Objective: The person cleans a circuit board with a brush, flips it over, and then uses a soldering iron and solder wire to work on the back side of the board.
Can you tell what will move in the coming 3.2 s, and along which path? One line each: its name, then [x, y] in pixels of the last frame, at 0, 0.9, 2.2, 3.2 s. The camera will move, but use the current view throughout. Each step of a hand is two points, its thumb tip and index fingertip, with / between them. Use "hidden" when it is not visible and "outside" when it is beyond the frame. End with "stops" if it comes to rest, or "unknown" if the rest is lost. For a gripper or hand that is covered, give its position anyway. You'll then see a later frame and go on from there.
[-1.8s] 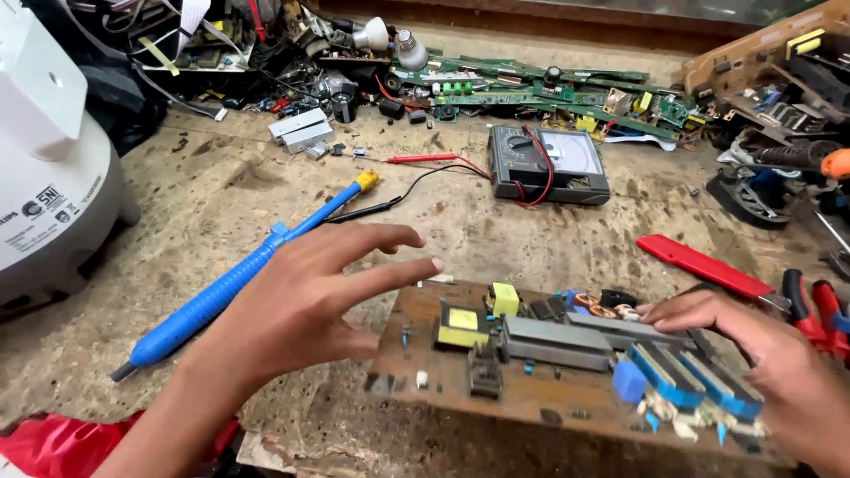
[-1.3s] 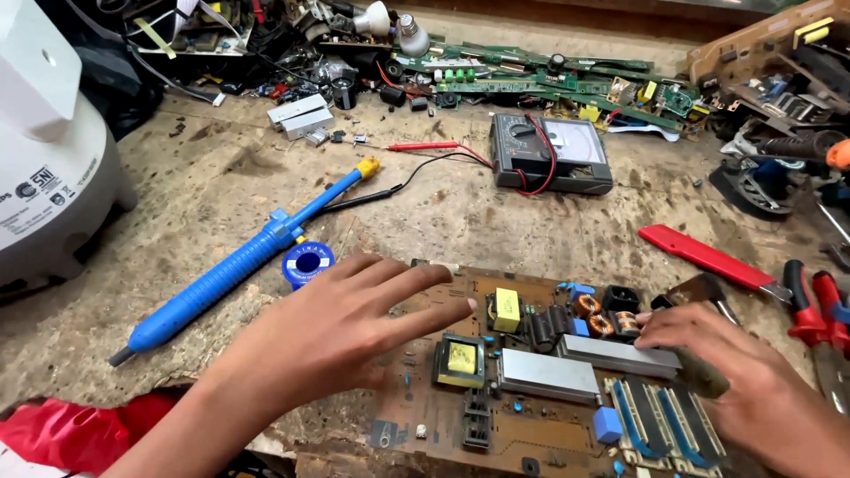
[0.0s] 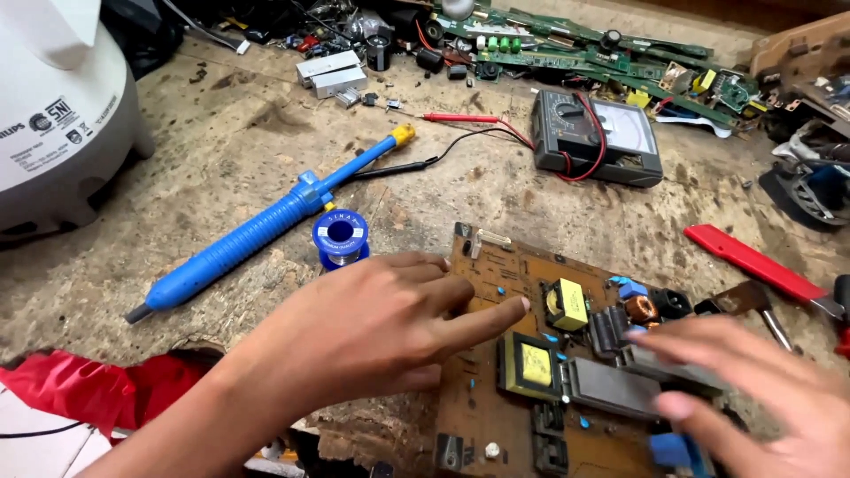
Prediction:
large green and brown circuit board: [578, 365] [663, 271] [567, 309] [559, 318]
left hand: [445, 352]/[524, 300] [479, 245]/[486, 246] [498, 235]/[440, 219] [331, 207]/[301, 189]
right hand: [659, 402]/[633, 336] [759, 313]/[779, 354] [693, 320]/[699, 299] [750, 320]/[739, 316]

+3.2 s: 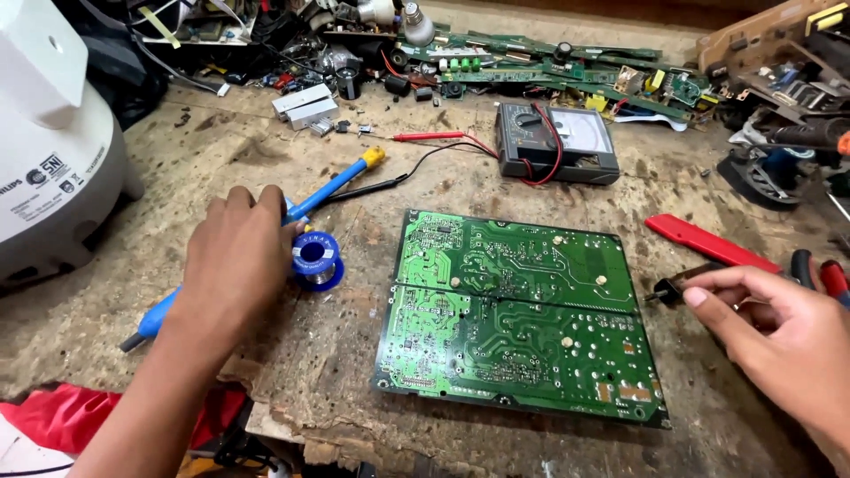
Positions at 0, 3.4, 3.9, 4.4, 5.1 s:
blue solder wire spool: [316, 259] [473, 284] [480, 280] [517, 263] [513, 253]
orange-handled soldering iron: [845, 143] hidden outside [698, 362] [672, 370]
left hand: [299, 229]/[271, 215] [481, 317]/[493, 256] [496, 310]/[498, 255] [518, 297]/[522, 252] [520, 281]/[524, 243]

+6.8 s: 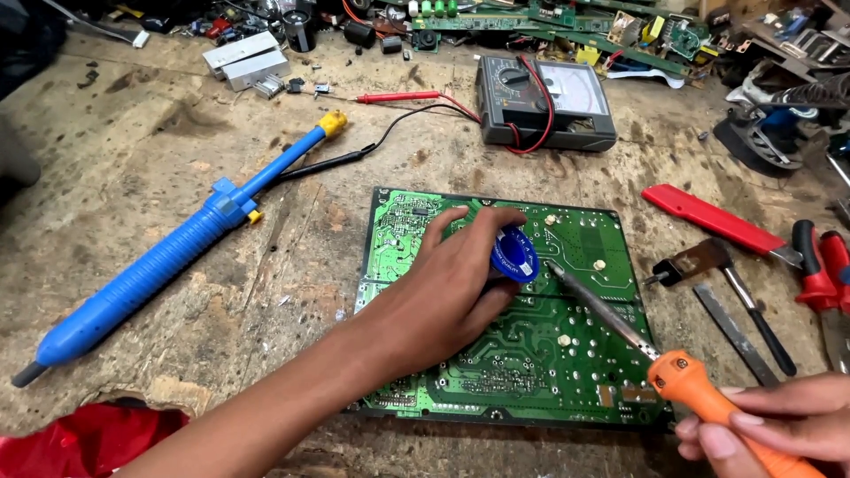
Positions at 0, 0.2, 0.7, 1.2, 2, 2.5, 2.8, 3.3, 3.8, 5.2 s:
blue solder wire spool: [513, 254] [514, 255] [513, 254] [514, 254] [515, 253] [517, 253] [517, 253] [519, 256] [524, 256] [526, 266]
orange-handled soldering iron: [673, 374] [675, 373] [676, 374] [670, 379] [667, 377] [667, 378] [667, 377] [669, 376] [670, 377] [682, 391]
left hand: [518, 285]/[522, 235] [517, 283]/[522, 236] [519, 283]/[522, 233] [516, 284]/[524, 233] [519, 285]/[524, 235] [519, 283]/[525, 236] [520, 284]/[526, 237] [519, 287]/[525, 241] [526, 287]/[532, 241] [522, 296]/[537, 248]
right hand: [709, 414]/[724, 401] [709, 413]/[725, 395] [723, 416]/[700, 400] [708, 423]/[727, 394] [703, 422]/[713, 388] [705, 422]/[717, 418] [706, 411]/[712, 419] [706, 418]/[717, 423] [707, 421]/[713, 421] [739, 422]/[697, 448]

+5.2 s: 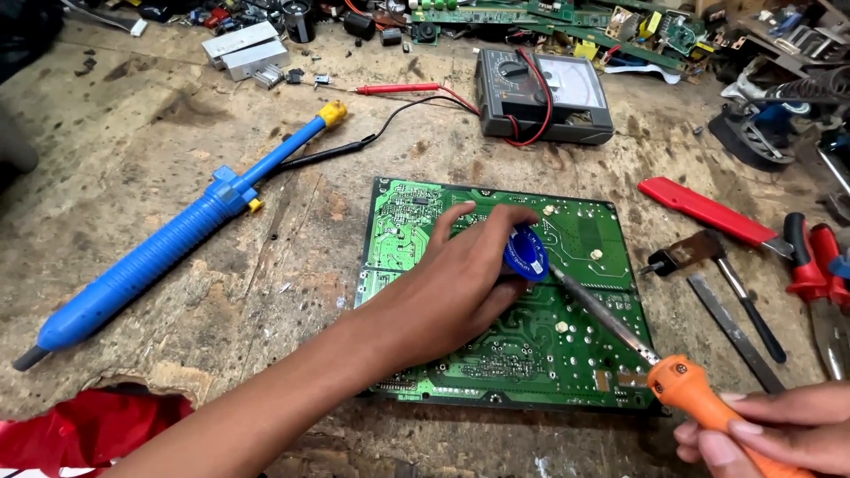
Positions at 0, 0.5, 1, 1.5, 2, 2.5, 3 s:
right hand: [730, 409]/[689, 435] [744, 440]/[713, 397] [737, 426]/[722, 390] [732, 417]/[731, 380] [735, 428]/[734, 388] [717, 422]/[716, 391] [723, 435]/[727, 387]

